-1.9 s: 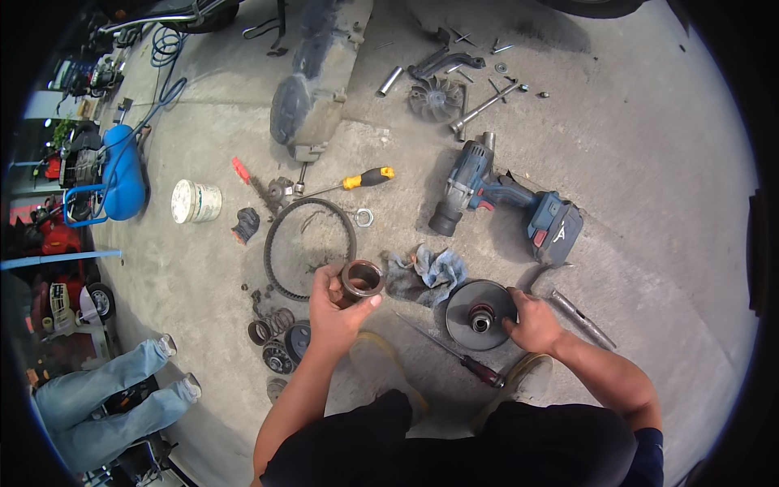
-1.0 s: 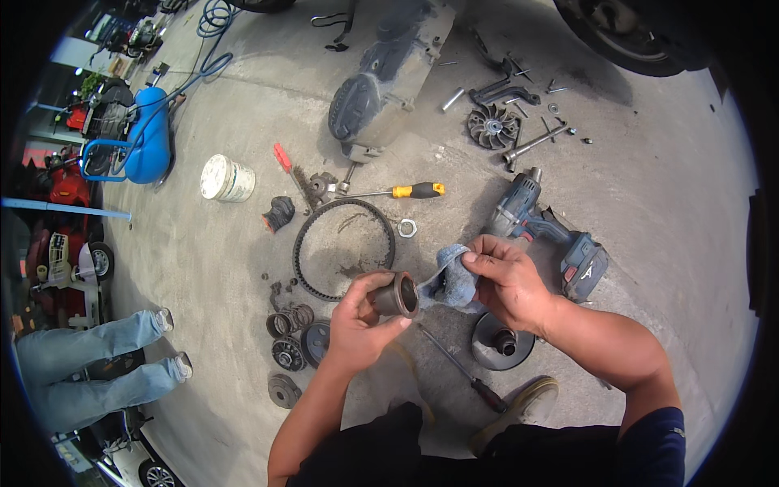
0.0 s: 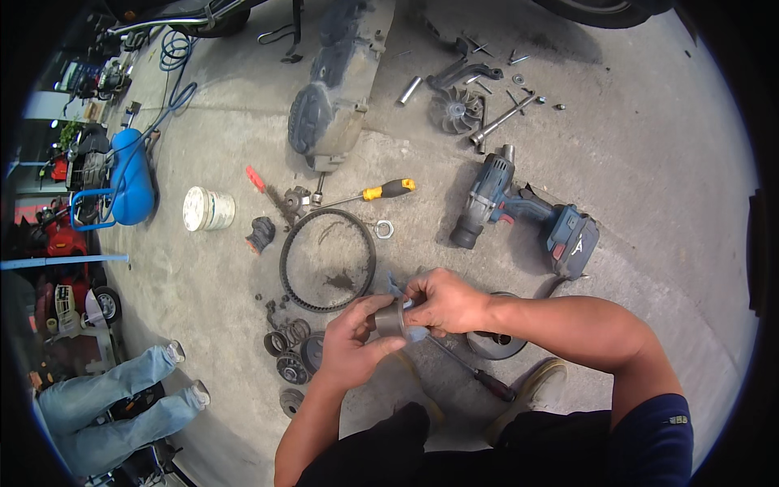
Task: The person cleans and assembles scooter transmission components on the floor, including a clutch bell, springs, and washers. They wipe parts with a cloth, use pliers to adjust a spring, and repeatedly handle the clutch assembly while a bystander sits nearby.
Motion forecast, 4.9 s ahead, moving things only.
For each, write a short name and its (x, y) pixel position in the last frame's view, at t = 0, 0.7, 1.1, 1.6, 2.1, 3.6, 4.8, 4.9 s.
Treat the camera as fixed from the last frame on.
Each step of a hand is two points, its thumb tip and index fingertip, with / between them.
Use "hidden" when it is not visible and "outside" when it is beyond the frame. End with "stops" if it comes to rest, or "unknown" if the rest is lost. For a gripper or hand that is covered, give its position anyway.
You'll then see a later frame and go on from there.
flanged metal sleeve: (391, 320) (364, 324) (378, 330) (438, 360) (437, 383) (414, 333) (429, 364) (429, 364)
blue cleaning cloth: (411, 319) (433, 262) (458, 262) (459, 273) (448, 297) (487, 304) (443, 278) (446, 269)
left hand: (402, 346)/(390, 302) (370, 363)/(341, 301) (389, 368)/(364, 299) (451, 394)/(436, 324) (450, 417)/(439, 341) (412, 369)/(421, 341) (439, 390)/(437, 335) (441, 391)/(439, 337)
right hand: (399, 322)/(408, 311) (455, 283)/(446, 274) (454, 320)/(411, 319) (455, 338)/(448, 338) (449, 364)/(452, 345) (456, 256)/(465, 271) (452, 346)/(451, 312) (451, 345)/(453, 315)

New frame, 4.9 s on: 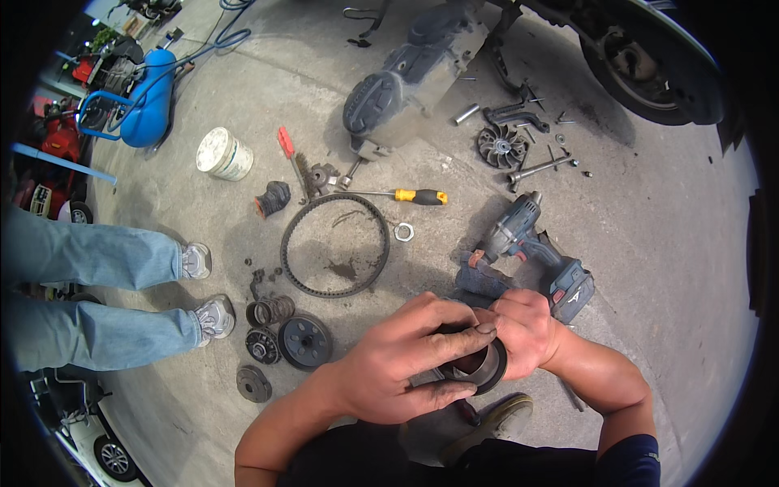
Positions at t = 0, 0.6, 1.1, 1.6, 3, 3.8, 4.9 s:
flanged metal sleeve: (475, 359) (450, 335) (410, 189) (414, 180) stops
blue cleaning cloth: (482, 281) (484, 294) (478, 316) (487, 308) (545, 344) (536, 337) (532, 326)
steel clutch pulley with hub: (484, 360) (484, 360) (484, 360) (484, 360) (470, 351) (493, 348) (500, 341)
left hand: (467, 391)/(487, 336) (440, 366)/(445, 303) (404, 204)/(406, 176) (406, 189)/(408, 162) (451, 345)/(442, 333) (498, 338)/(493, 333) (504, 322)/(509, 335)
right hand: (467, 353)/(480, 324) (468, 353)/(467, 343) (485, 314)/(500, 317) (511, 326)/(515, 304) (541, 386)/(533, 374) (512, 368)/(509, 355) (493, 365)/(499, 349)

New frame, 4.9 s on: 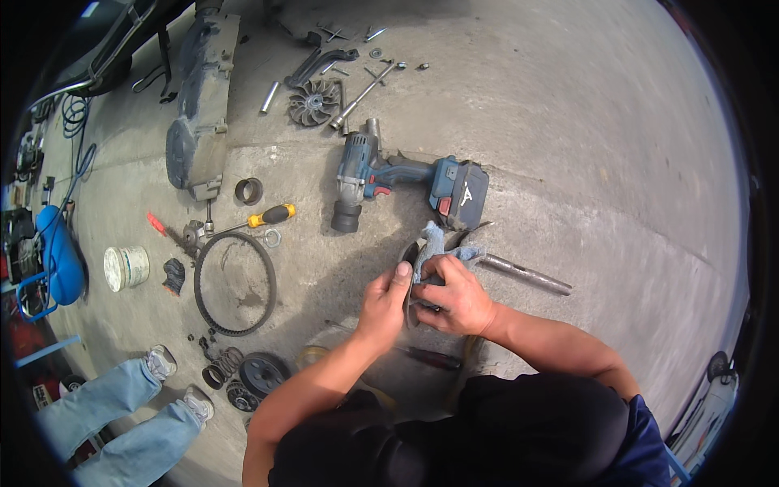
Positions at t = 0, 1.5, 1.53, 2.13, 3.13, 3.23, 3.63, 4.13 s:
blue cleaning cloth: (438, 251) (413, 268) (412, 270) (390, 249) (388, 259) (398, 257) (425, 277) (434, 290)
steel clutch pulley with hub: (414, 284) (387, 285) (387, 285) (373, 297) (379, 295) (384, 296) (376, 272) (396, 267)
left hand: (401, 266)/(421, 272) (386, 305)/(380, 269) (386, 304)/(380, 269) (372, 273)/(378, 270) (381, 272)/(386, 272) (381, 274)/(385, 272) (381, 282)/(374, 251) (408, 296)/(392, 244)
right hand: (422, 310)/(415, 293) (405, 260)/(406, 262) (404, 264)/(404, 264) (401, 324)/(384, 313) (404, 303)/(398, 297) (410, 287)/(407, 281) (408, 285)/(403, 258) (418, 272)/(424, 254)

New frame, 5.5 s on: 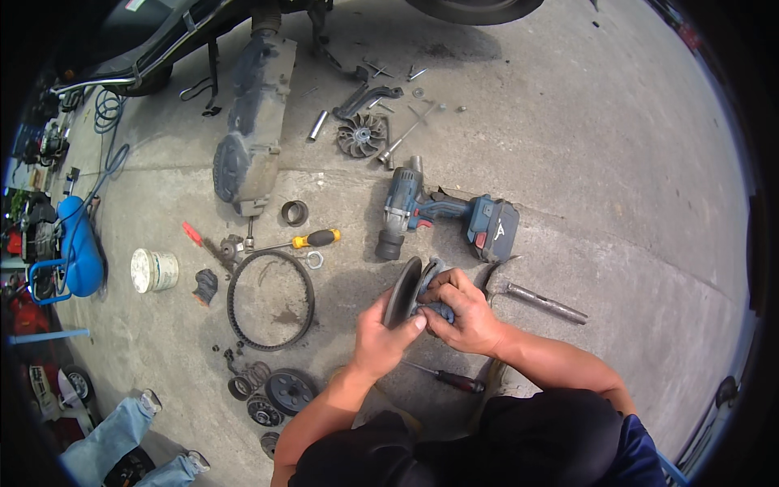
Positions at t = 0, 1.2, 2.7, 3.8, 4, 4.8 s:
blue cleaning cloth: (436, 292) (453, 288) (426, 280) (438, 278) (435, 277) (446, 339)
left hand: (421, 318)/(415, 291) (409, 314)/(402, 283) (408, 302)/(405, 289) (411, 315)/(401, 288) (408, 324)/(398, 290) (408, 338)/(377, 290)
right hand: (425, 312)/(424, 299) (450, 280)/(451, 276) (431, 312)/(435, 297) (433, 320)/(441, 312) (430, 314)/(441, 304) (441, 302)/(442, 295)

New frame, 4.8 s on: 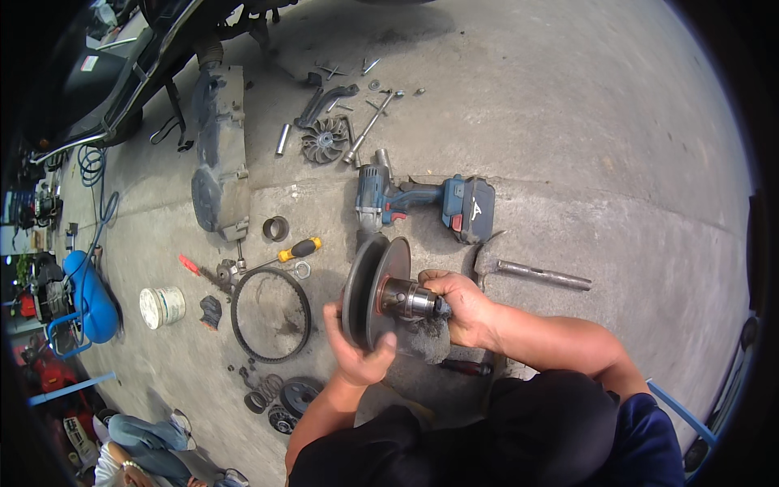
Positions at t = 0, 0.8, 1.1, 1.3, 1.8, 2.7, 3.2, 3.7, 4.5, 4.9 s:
blue cleaning cloth: (431, 331) (443, 308) (441, 297) (441, 298) (426, 301) hidden hidden hidden hidden hidden
steel clutch pulley with hub: (381, 293) (344, 286) (343, 288) (344, 289) (373, 296) (392, 304) (409, 306) (412, 299) hidden hidden
left hand: (390, 336)/(352, 293) (296, 306)/(323, 267) (302, 313)/(320, 270) (309, 316)/(316, 270) (335, 299)/(345, 283) (358, 301)/(369, 287) (371, 293)/(387, 289) (317, 340)/(324, 334) unknown
right hand: (422, 295)/(422, 287) (445, 303)/(448, 291) (447, 312)/(447, 295) (445, 320)/(442, 298) (409, 322)/(410, 269) (403, 323)/(416, 288) (407, 321)/(425, 295) (411, 320)/(426, 293) unknown

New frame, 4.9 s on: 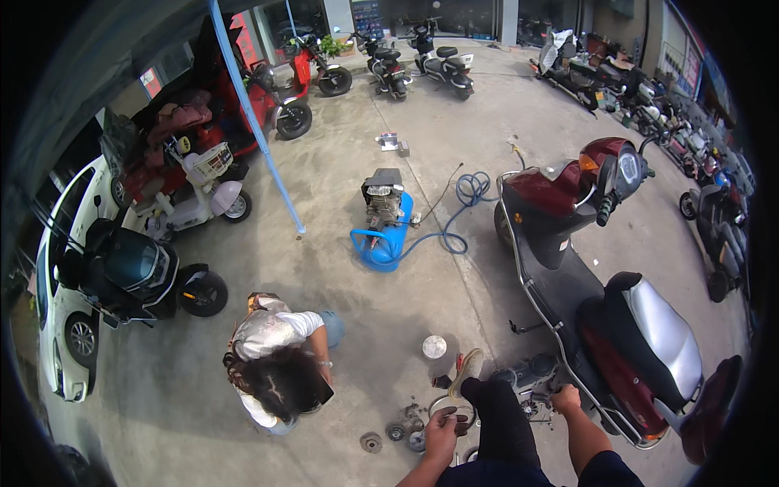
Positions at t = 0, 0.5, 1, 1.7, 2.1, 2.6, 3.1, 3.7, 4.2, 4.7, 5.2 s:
yellow-handled pliers: hidden (437, 116) (437, 116) (437, 116) (437, 116) (437, 116) (436, 120) (403, 94) (389, 115) (378, 145) (422, 215)
left hand: (452, 414)/(456, 408) (449, 272)/(449, 273) (426, 158)/(427, 160) (421, 99)/(423, 102) (430, 86)/(434, 89) (435, 96)/(439, 97) (444, 103)/(448, 105) (420, 79)/(418, 81) (433, 102)/(432, 107) (453, 132)/(452, 137) (476, 203)/(474, 208)
right hand: (552, 399)/(557, 397) (516, 287)/(518, 291) (479, 186)/(485, 191) (489, 144)/(491, 146) (468, 113)/(470, 115) (460, 118)/(462, 119) (443, 130)/(448, 130) (408, 95)/(405, 98) (390, 114)/(391, 116) (383, 144)/(382, 150) (422, 210)/(425, 218)

